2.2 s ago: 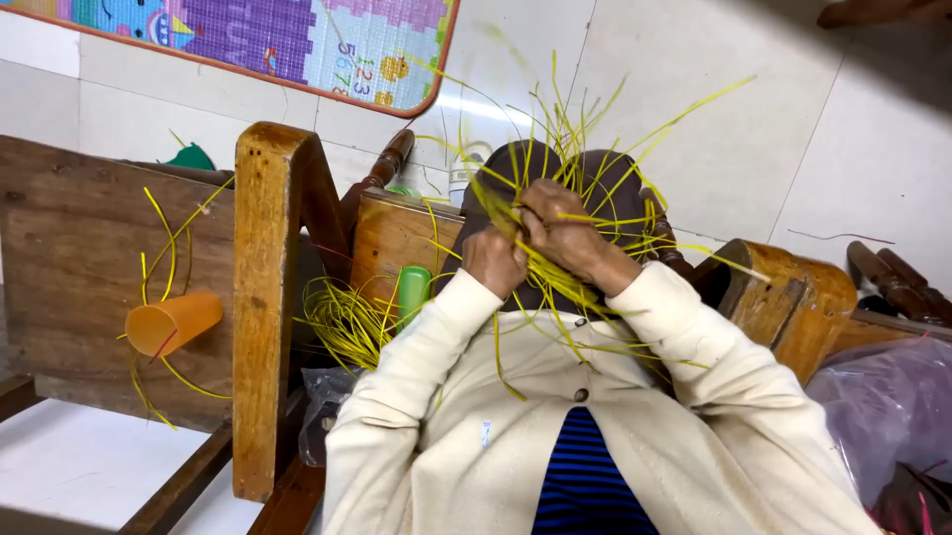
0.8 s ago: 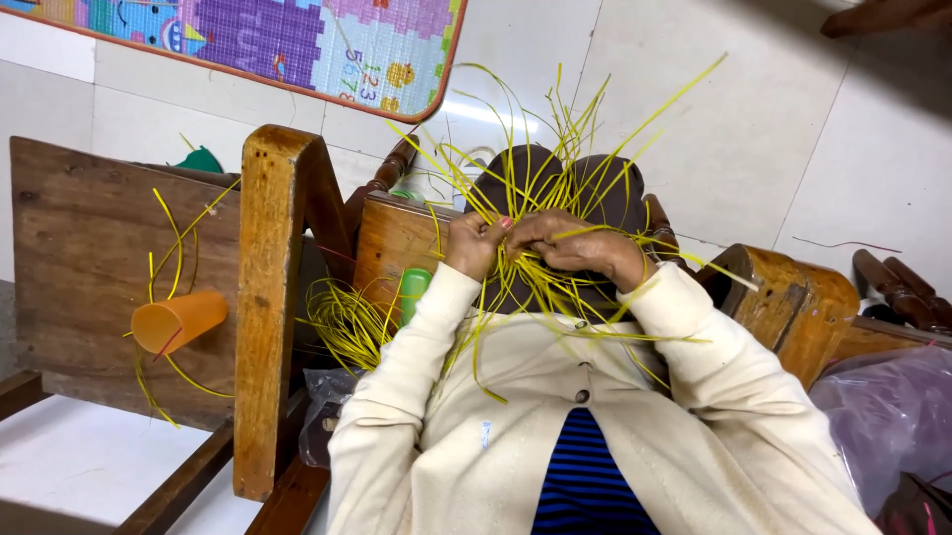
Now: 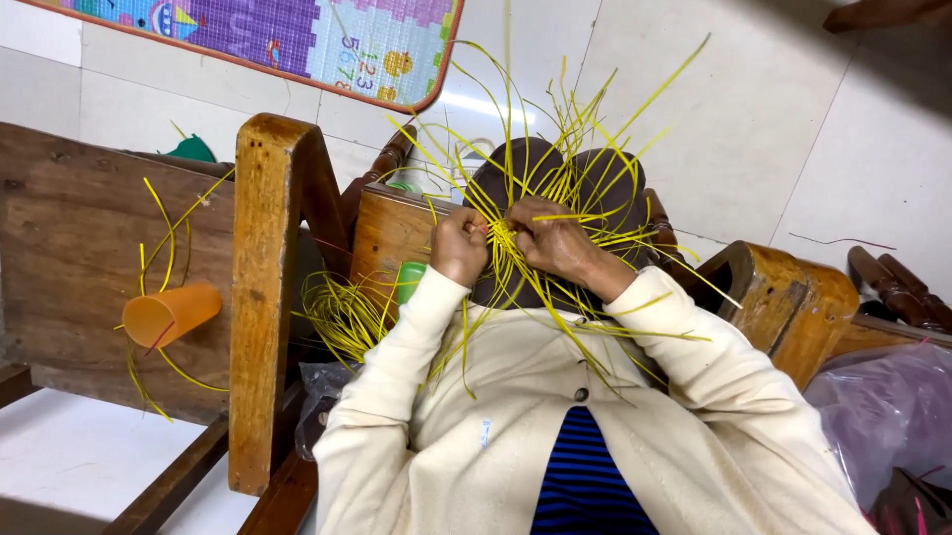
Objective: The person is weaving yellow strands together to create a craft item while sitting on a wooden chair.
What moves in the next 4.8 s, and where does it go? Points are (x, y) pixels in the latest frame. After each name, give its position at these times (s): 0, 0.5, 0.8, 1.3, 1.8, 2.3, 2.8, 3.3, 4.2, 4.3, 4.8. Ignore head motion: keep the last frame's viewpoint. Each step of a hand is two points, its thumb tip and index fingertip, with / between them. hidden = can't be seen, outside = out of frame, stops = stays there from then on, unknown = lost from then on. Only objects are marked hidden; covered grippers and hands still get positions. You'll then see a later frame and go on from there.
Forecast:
yellow woven craft piece with loose ends: (504, 235) (506, 235) (508, 236) (511, 236) (513, 235) (517, 236) (519, 234) (512, 236) (523, 239) stops
left hand: (480, 229)/(484, 230) (491, 228)/(498, 230) (494, 231)/(500, 226) (498, 229)/(503, 229) (502, 230)/(508, 222) (503, 229)/(507, 229) (507, 224)/(509, 234) (497, 225)/(507, 234) (519, 250)/(518, 249) (518, 249)/(516, 248) (511, 242)/(510, 237)
right hand: (516, 234)/(510, 229) (505, 210)/(493, 213) (502, 216)/(498, 219) (509, 211)/(504, 219) (513, 224)/(509, 216) (513, 219)/(509, 221) (531, 243)/(531, 223) (506, 238)/(507, 222) (515, 204)/(512, 206) (518, 203)/(512, 203) (523, 210)/(517, 214)

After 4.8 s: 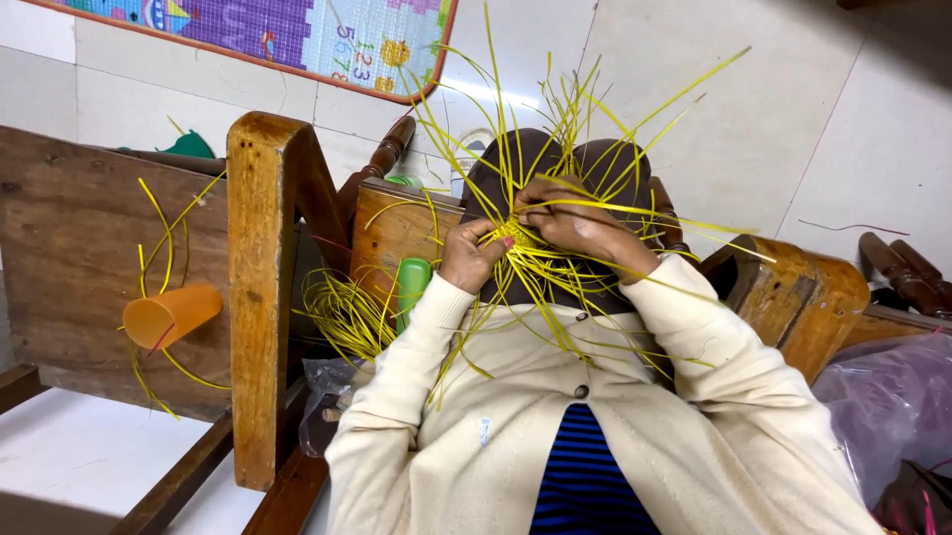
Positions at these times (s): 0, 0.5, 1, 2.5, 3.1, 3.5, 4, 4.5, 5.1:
left hand: (509, 240)/(508, 235) (512, 241)/(513, 233) (484, 243)/(492, 240) (484, 229)/(490, 227) (485, 233)/(494, 242) (487, 232)/(494, 230) (502, 218)/(507, 227) (506, 229)/(513, 232) (506, 229)/(513, 231)
right hand: (519, 209)/(513, 212) (512, 217)/(497, 227) (492, 225)/(486, 231) (527, 220)/(494, 207) (511, 221)/(504, 214) (516, 213)/(514, 210) (528, 228)/(527, 231) (530, 221)/(529, 219) (526, 223)/(532, 223)

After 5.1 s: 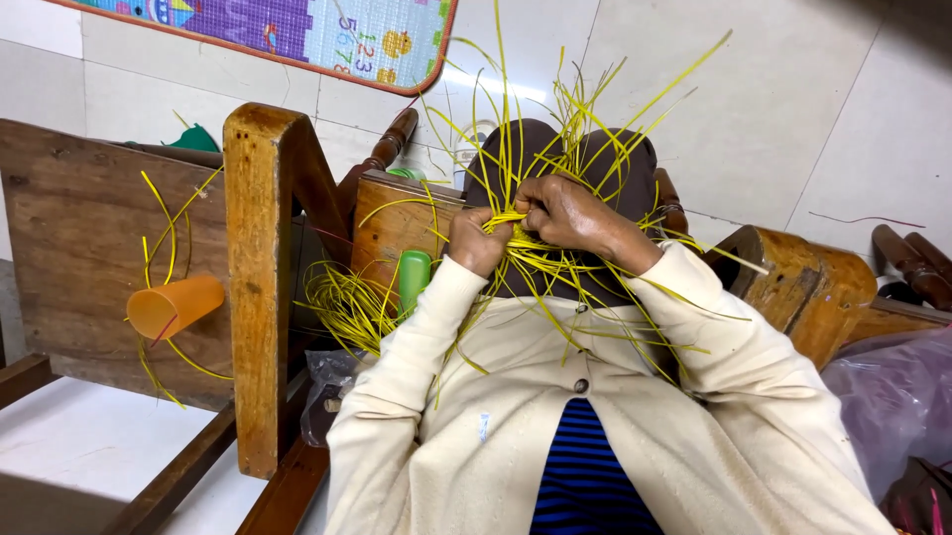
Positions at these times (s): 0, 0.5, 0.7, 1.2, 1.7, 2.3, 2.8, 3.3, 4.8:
left hand: (505, 224)/(512, 226) (485, 231)/(494, 228) (486, 231)/(494, 229) (487, 228)/(496, 227) (487, 228)/(495, 227) (486, 226)/(494, 226) (485, 228)/(494, 227) (485, 228)/(493, 226) (496, 219)/(499, 226)
right hand: (523, 218)/(529, 218) (518, 210)/(517, 215) (517, 209)/(517, 211) (519, 208)/(516, 213) (517, 207)/(516, 209) (517, 208)/(515, 209) (516, 210)/(515, 211) (518, 209)/(518, 209) (510, 274)/(518, 272)

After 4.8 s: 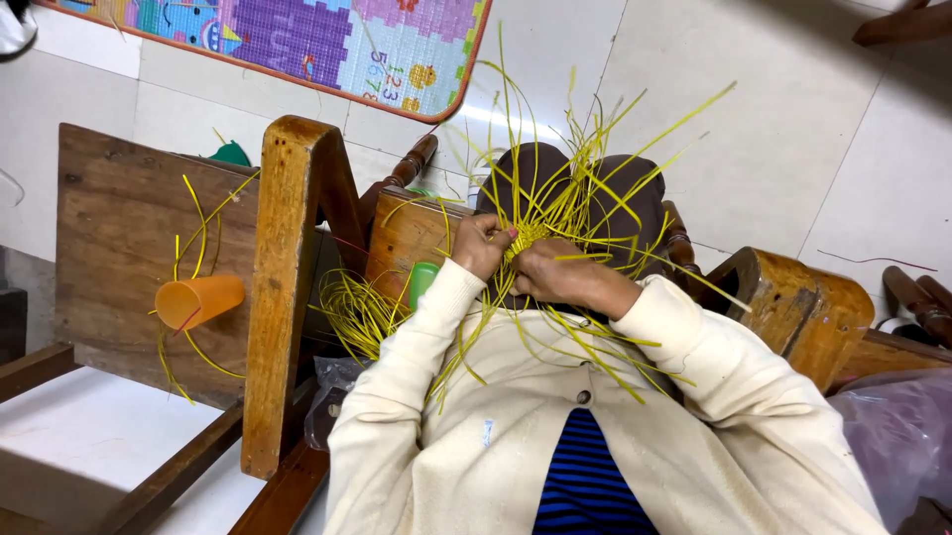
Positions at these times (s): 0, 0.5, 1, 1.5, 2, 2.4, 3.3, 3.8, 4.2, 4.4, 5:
yellow woven craft piece with loose ends: (527, 239) (525, 234) (520, 230) (531, 233) (530, 235) (508, 243) (501, 255) stops
bundle of spare yellow strands: (361, 314) (361, 314) (361, 314) (361, 314) (361, 314) (361, 314) (362, 313) (371, 319) (385, 313) (389, 310) (393, 308)
left hand: (507, 231)/(510, 238) (510, 229)/(512, 230) (522, 236)/(507, 220) (521, 247)/(531, 228) (524, 262)/(522, 240) (504, 259)/(500, 241) (384, 294)/(331, 317) (407, 307)/(369, 285) (426, 309)/(407, 290) (407, 303)/(403, 291) (413, 296)/(413, 291)
right hand: (518, 281)/(526, 280) (534, 270)/(533, 280) (540, 272)/(533, 275) (534, 276)/(548, 270) (546, 275)/(547, 277) (517, 257)/(518, 258) (520, 220)/(528, 219) (421, 281)/(416, 274) (404, 312)/(396, 303) (418, 312)/(409, 305) (402, 294)/(418, 300)

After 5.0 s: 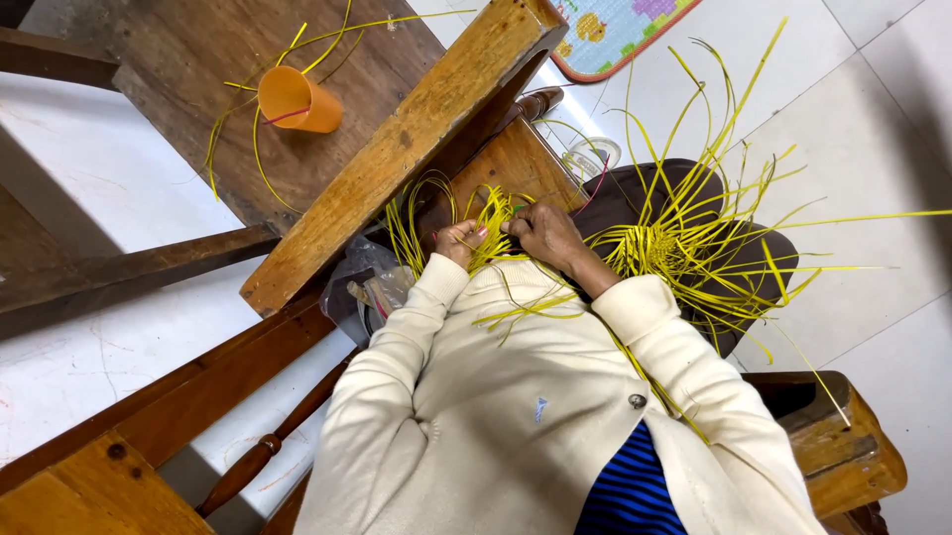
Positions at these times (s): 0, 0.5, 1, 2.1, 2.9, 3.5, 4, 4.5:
bundle of spare yellow strands: (466, 227) (466, 229) (466, 229) (464, 229) (465, 229) (461, 227) (486, 300) (486, 300)
single long yellow strand: hidden hidden hidden hidden hidden (535, 192) (879, 216) (871, 276)
left hand: (490, 228)/(491, 223) (486, 227)/(490, 227) (487, 229)/(489, 229) (488, 231)/(487, 236) (501, 242)/(491, 241) (478, 225)/(480, 235) (490, 236)/(489, 188) (812, 291)/(874, 275)
right hand: (508, 223)/(515, 237) (509, 226)/(506, 219) (507, 221)/(501, 214) (503, 229)/(493, 214) (500, 223)/(497, 219) (553, 183)/(552, 183) outside (884, 283)/(895, 287)

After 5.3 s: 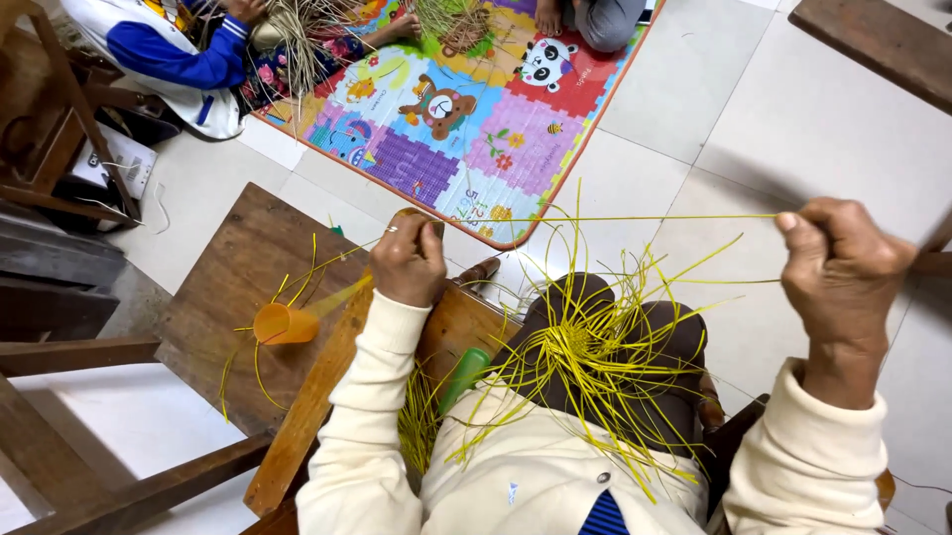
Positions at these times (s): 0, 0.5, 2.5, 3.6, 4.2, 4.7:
single long yellow strand: (610, 218) (674, 199) (858, 255) (597, 224) (559, 281) (576, 300)
left hand: (422, 227)/(427, 225) (419, 247)/(425, 244) (177, 235)/(165, 210) (396, 216)/(414, 230) (537, 281)/(549, 279) (555, 307)/(574, 303)
right hand: (793, 209)/(805, 221) (920, 210)/(939, 180) outside (748, 217)/(747, 215) (744, 220)/(748, 194) (585, 304)/(574, 298)

